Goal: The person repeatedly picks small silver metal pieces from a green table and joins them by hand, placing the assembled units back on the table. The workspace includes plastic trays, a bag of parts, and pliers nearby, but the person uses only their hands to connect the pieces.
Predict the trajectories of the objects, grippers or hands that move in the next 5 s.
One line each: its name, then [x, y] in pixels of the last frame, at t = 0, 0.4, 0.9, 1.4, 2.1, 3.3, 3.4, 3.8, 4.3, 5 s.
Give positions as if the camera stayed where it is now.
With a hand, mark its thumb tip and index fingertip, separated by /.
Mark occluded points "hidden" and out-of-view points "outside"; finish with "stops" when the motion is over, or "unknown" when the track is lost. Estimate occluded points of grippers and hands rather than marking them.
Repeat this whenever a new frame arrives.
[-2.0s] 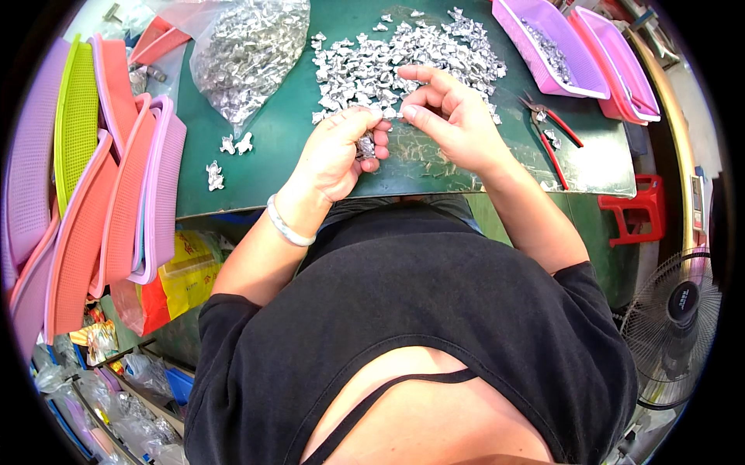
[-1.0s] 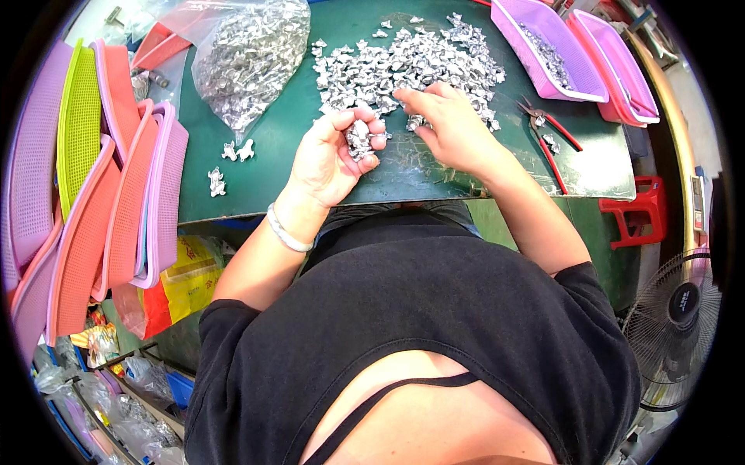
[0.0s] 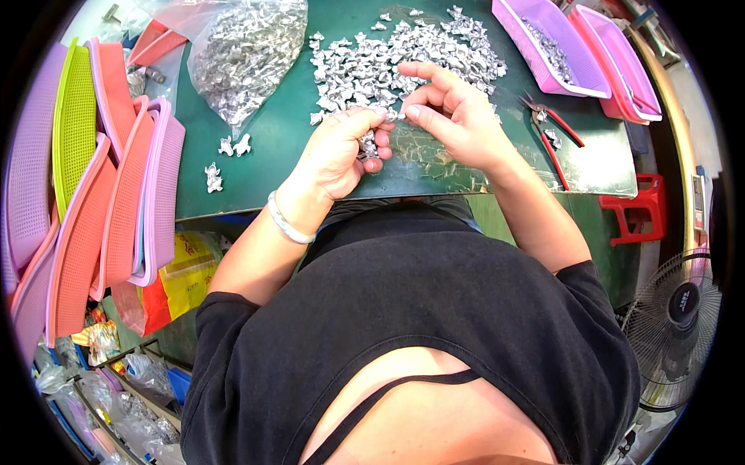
handful of small silver metal pieces: [367, 145] [372, 147] [372, 143] [361, 137] [372, 150] [375, 138] [377, 143] [379, 146] [233, 14] hidden
small silver metal piece: hidden hidden hidden [415, 112] [395, 116] [402, 105] [400, 105] [398, 110] hidden hidden
left hand: [380, 111]/[388, 124] [381, 111]/[385, 121] [374, 108]/[392, 106] [353, 107]/[366, 115] [387, 114]/[392, 124] [387, 104]/[391, 112] [387, 104]/[391, 112] [386, 108]/[393, 118] outside outside
right hand: [413, 111]/[400, 74] [412, 117]/[402, 76] [411, 120]/[406, 74] [423, 112]/[403, 81] [406, 106]/[396, 70] [419, 105]/[409, 71] [417, 107]/[411, 68] [415, 117]/[409, 78] [419, 98]/[413, 74] [424, 98]/[417, 80]

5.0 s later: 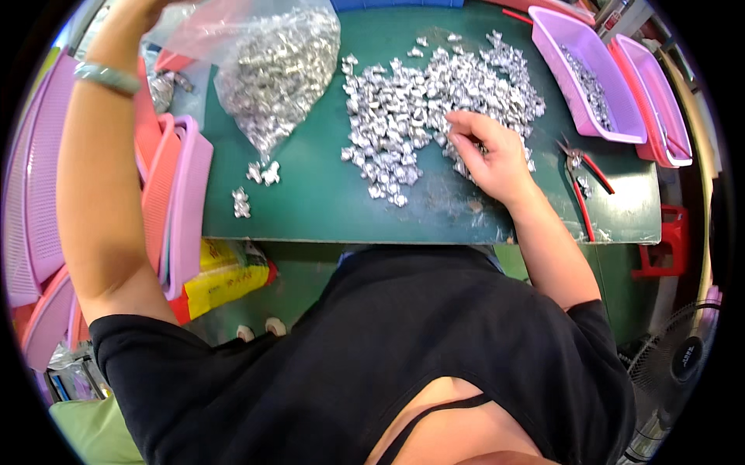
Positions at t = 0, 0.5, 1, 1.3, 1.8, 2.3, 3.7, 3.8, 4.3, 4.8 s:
small silver metal piece: hidden hidden hidden [421, 171] [416, 168] [415, 170] [413, 174] [414, 174] [375, 190] [382, 197]
left hand: outside [393, 196]/[390, 179] [397, 193]/[399, 180] [400, 181]/[402, 171] [405, 175]/[414, 172] [401, 165]/[406, 179] [399, 163]/[403, 176] [397, 165]/[402, 173] [380, 163]/[391, 163] [399, 167]/[404, 180]
right hand: [465, 140]/[460, 121] [431, 181]/[416, 154] [425, 170]/[406, 151] [428, 164]/[421, 135] [430, 164]/[422, 140] [426, 168]/[418, 147] [423, 172]/[417, 144] [426, 171]/[420, 138] [426, 182]/[416, 148] [427, 171]/[420, 137]

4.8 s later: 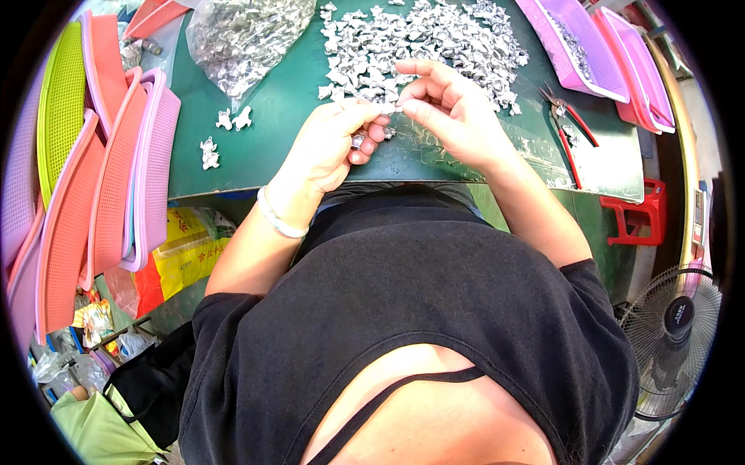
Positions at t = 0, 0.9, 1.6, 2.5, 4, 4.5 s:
handful of small silver metal pieces: hidden hidden [346, 135] [357, 130] [346, 120] hidden
left hand: [375, 106]/[380, 120] [370, 98]/[382, 106] [353, 101]/[363, 106] [370, 99]/[376, 106] [340, 90]/[353, 94] [370, 106]/[374, 111]
right hand: [406, 107]/[396, 73] [404, 106]/[395, 71] [388, 83]/[373, 54] [409, 87]/[393, 59] [395, 109]/[379, 75] [396, 103]/[380, 67]

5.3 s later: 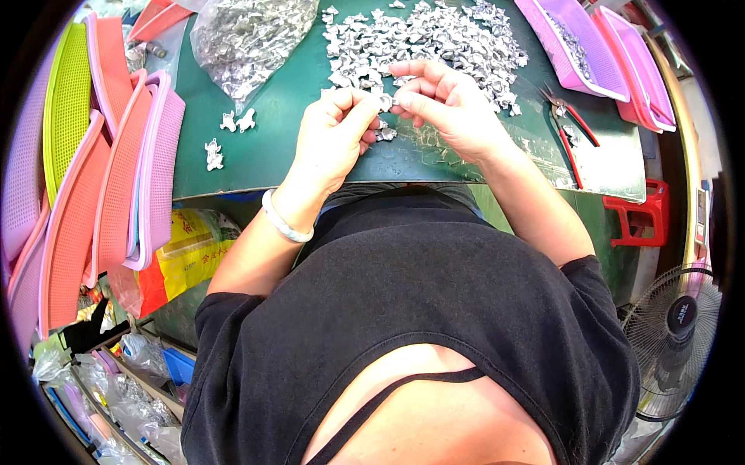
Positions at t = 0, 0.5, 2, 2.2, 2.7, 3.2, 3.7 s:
handful of small silver metal pieces: hidden [364, 137] hidden hidden hidden [373, 138] [340, 129]
small silver metal piece: [387, 102] [388, 102] [392, 109] [395, 116] [399, 115] [396, 115] hidden
left hand: [376, 100]/[380, 107] [375, 98]/[382, 102] [381, 102]/[383, 113] [389, 104]/[388, 115] [393, 101]/[395, 122] [385, 103]/[390, 119] [328, 107]/[336, 106]
right hand: [400, 99]/[389, 72] [401, 97]/[394, 67] [402, 110]/[393, 81] [405, 108]/[394, 81] [403, 107]/[393, 87] [403, 104]/[393, 87] [392, 140]/[376, 103]

